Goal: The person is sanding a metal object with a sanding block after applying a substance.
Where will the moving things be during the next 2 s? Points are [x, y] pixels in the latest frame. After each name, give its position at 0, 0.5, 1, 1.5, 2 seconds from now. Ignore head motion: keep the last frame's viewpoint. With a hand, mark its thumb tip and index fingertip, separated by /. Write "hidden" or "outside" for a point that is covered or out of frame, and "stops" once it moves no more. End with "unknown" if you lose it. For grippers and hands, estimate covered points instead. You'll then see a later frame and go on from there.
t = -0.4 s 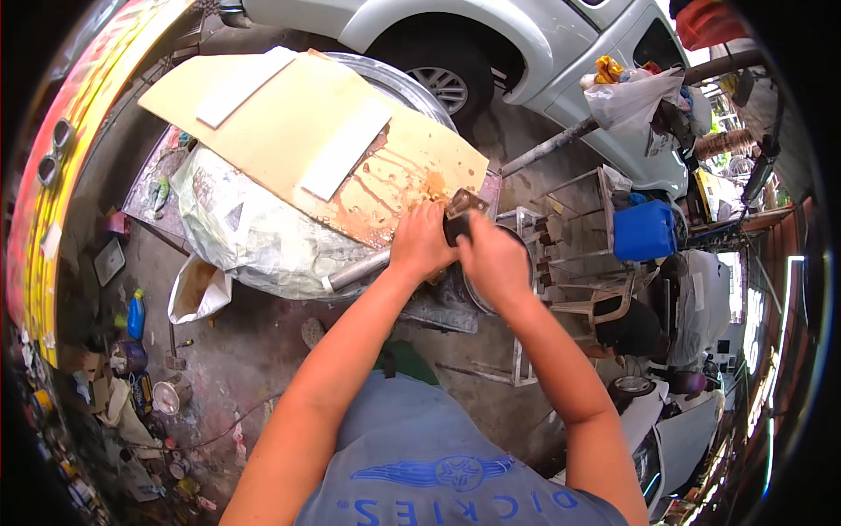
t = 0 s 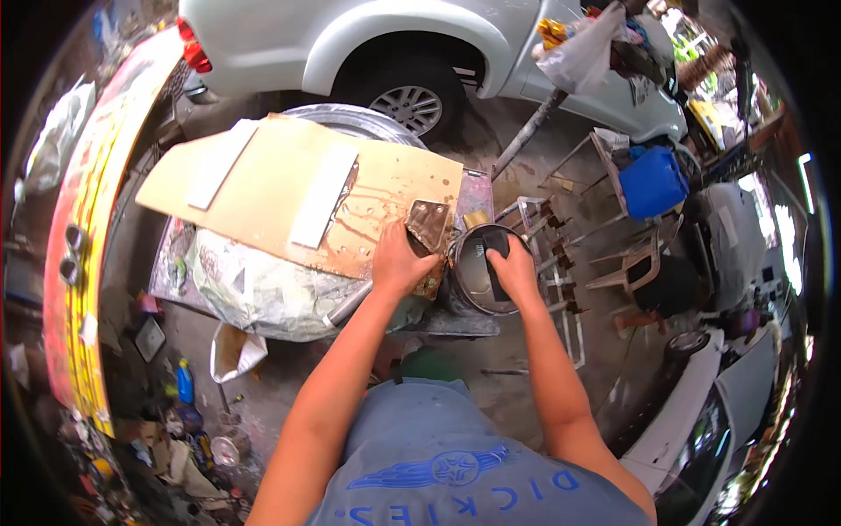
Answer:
left hand: [438, 256]/[407, 222] [420, 268]/[372, 228] [413, 302]/[390, 277] [455, 303]/[448, 300] [485, 270]/[479, 268]
right hand: [490, 251]/[501, 235] [460, 273]/[459, 267] [453, 262]/[453, 283] [486, 274]/[483, 266] [505, 262]/[506, 257]

